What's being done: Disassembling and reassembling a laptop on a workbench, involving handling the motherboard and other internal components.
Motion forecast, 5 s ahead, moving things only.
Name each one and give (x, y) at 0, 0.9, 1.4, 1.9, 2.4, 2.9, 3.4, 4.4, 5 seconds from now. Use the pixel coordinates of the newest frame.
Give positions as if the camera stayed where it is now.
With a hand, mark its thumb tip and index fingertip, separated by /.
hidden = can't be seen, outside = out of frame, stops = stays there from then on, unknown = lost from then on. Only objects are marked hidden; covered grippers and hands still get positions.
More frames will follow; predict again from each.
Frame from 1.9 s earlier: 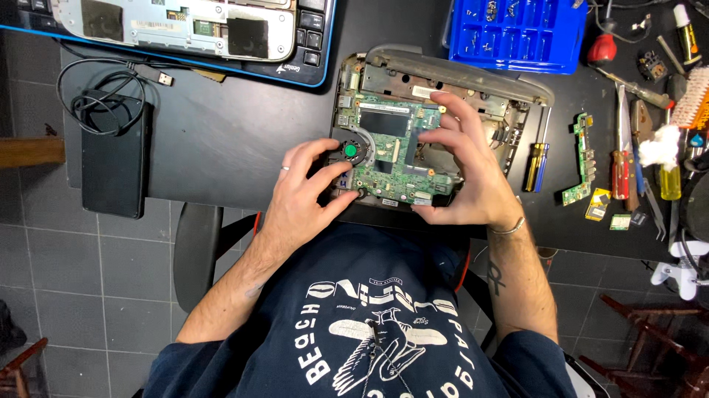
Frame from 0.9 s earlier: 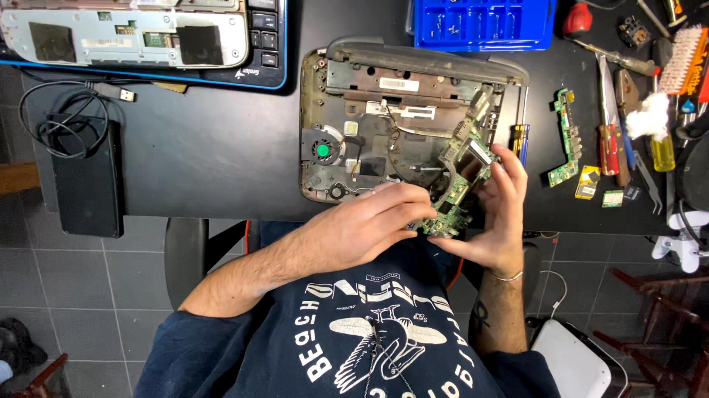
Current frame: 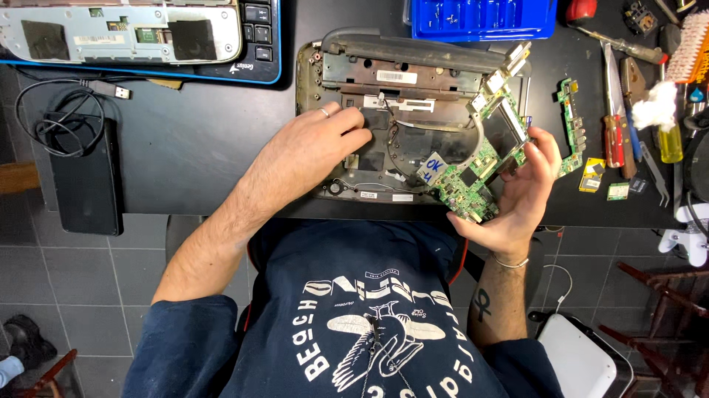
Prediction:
green laptop motherboard: (485, 149) (390, 143) (361, 134) (349, 136) stops
black cooling fan with green hub: hidden (316, 134) (321, 136) (319, 139) (320, 140) (320, 142) (319, 142) (319, 140) (327, 144)
left hand: (334, 142)/(363, 136) (326, 141)/(328, 129) (320, 142)/(324, 130) (318, 141)/(320, 130) (317, 138)/(322, 130) (318, 141)/(321, 130) (315, 143)/(321, 125) (328, 162)/(321, 117) (334, 130)/(332, 109)
right hand: (450, 213)/(529, 147) (407, 198)/(411, 124) (382, 183)/(376, 102) (372, 186)/(359, 103) (368, 189)/(363, 107) (370, 190)/(364, 106) (370, 192)/(363, 106) (370, 195)/(368, 105) (377, 193)/(373, 105)

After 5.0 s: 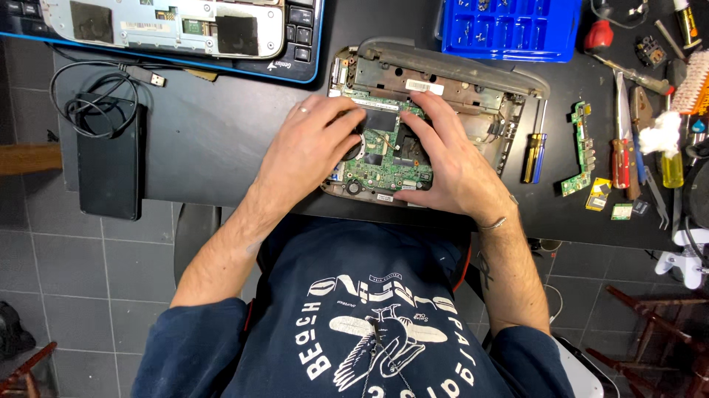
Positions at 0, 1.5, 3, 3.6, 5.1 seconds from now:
grey laptop cable: hidden hidden (440, 132) hidden (452, 118)
left hand: (359, 135)/(361, 114) (349, 141)/(365, 118) (407, 138)/(420, 112) (408, 136)/(420, 112) (411, 135)/(429, 90)
right hand: (394, 198)/(401, 114) (402, 193)/(388, 142) (433, 140)/(429, 145) (429, 131)/(434, 139) (454, 124)/(457, 134)

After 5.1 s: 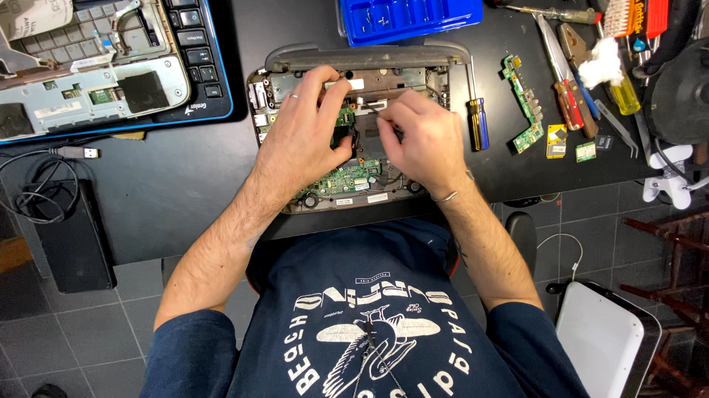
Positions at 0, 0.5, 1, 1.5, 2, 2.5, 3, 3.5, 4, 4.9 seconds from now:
grey laptop cable: (379, 108) (403, 117) (386, 120) (369, 122) (377, 127) (381, 125) (371, 126) hidden hidden (394, 125)
left hand: (347, 135)/(346, 88) (350, 140)/(348, 94) (335, 146)/(342, 114) (344, 139)/(343, 103) (345, 137)/(344, 109) (337, 148)/(331, 114) (330, 163)/(324, 116) (320, 157)/(321, 113) (319, 156)/(317, 119) (274, 183)/(256, 162)
right hand: (382, 113)/(389, 122) (394, 119)/(399, 108) (383, 126)/(377, 126) (364, 129)/(367, 132) (372, 138)/(378, 141) (383, 128)/(380, 118) (362, 129)/(355, 114) (360, 127)/(354, 127) (362, 129)/(354, 126) (357, 180)/(358, 169)

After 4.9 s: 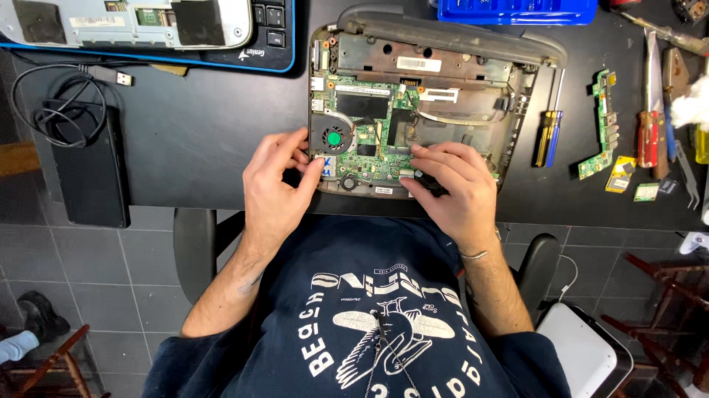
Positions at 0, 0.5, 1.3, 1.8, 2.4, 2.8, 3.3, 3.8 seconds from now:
blue and amber screwdriver: (549, 128) (549, 128) (549, 128) (555, 128) (563, 121) (607, 92) (625, 19) outside
left hand: (316, 158)/(302, 131) (325, 159)/(305, 129) (313, 154)/(304, 131) (314, 149)/(306, 127) (308, 151)/(302, 126) (317, 143)/(303, 120) (308, 140)/(299, 122) (307, 140)/(297, 122)
right hand: (404, 174)/(411, 163) (402, 173)/(412, 164) (407, 179)/(413, 169) (548, 135)/(560, 135) (563, 132)/(584, 112) (650, 94)/(652, 95) outside outside

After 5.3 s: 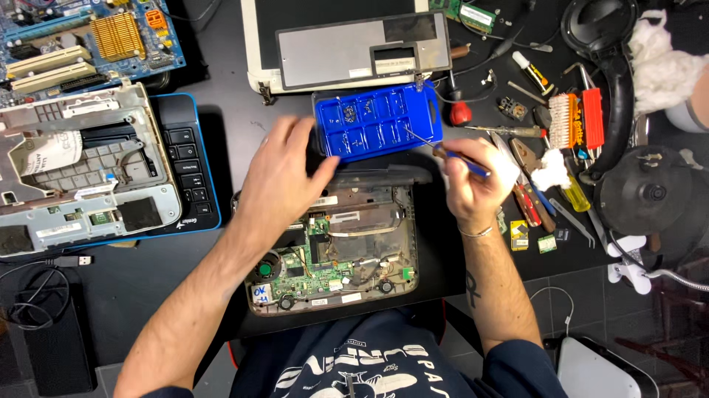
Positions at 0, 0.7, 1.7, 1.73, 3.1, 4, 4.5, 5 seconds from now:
blue and amber screwdriver: (450, 155) (445, 164) (454, 154) (455, 151) (450, 124) (410, 152) (409, 152) (429, 137)
blue compartment screw tray: (377, 122) (378, 121) (365, 126) (366, 126) (360, 126) stops
left hand: (332, 157)/(313, 120) (338, 161)/(331, 96) (327, 164)/(322, 102) (328, 165)/(322, 102) (328, 164)/(320, 100) (317, 167)/(317, 101) (316, 168)/(316, 102) (322, 160)/(319, 96)
right hand: (445, 156)/(442, 143) (439, 153)/(432, 158) (446, 148)/(439, 141) (446, 145)/(440, 137) (434, 122)/(442, 104) (396, 150)/(397, 140) (398, 152)/(397, 140) (423, 138)/(424, 127)

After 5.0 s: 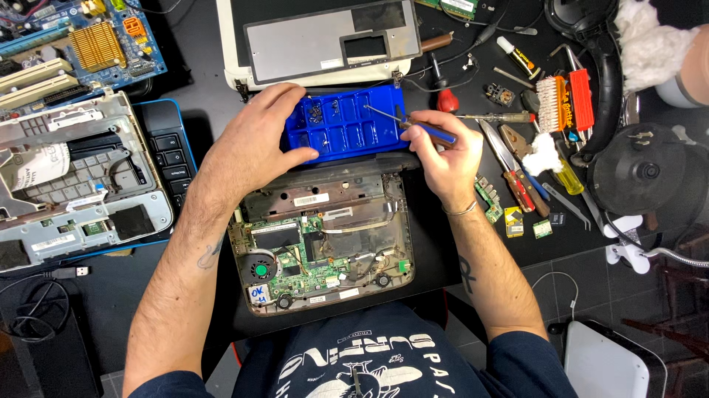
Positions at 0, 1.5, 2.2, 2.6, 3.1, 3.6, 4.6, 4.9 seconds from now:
blue and amber screwdriver: (417, 126) (415, 137) (412, 147) (394, 155) (387, 167) (397, 165) (361, 170) (357, 170)
left hand: (311, 156)/(304, 91) (364, 109)/(372, 101) (290, 114)/(300, 112) (314, 164)/(298, 100) (322, 139)/(320, 144) (326, 144)/(317, 145) (304, 153)/(304, 134) (310, 161)/(308, 140)
right hand: (411, 127)/(411, 117) (410, 136)/(412, 129) (406, 143)/(411, 139) (389, 160)/(389, 147) (375, 172)/(378, 158) (386, 167)/(389, 155) (356, 171)/(354, 161) (351, 170)/(349, 161)

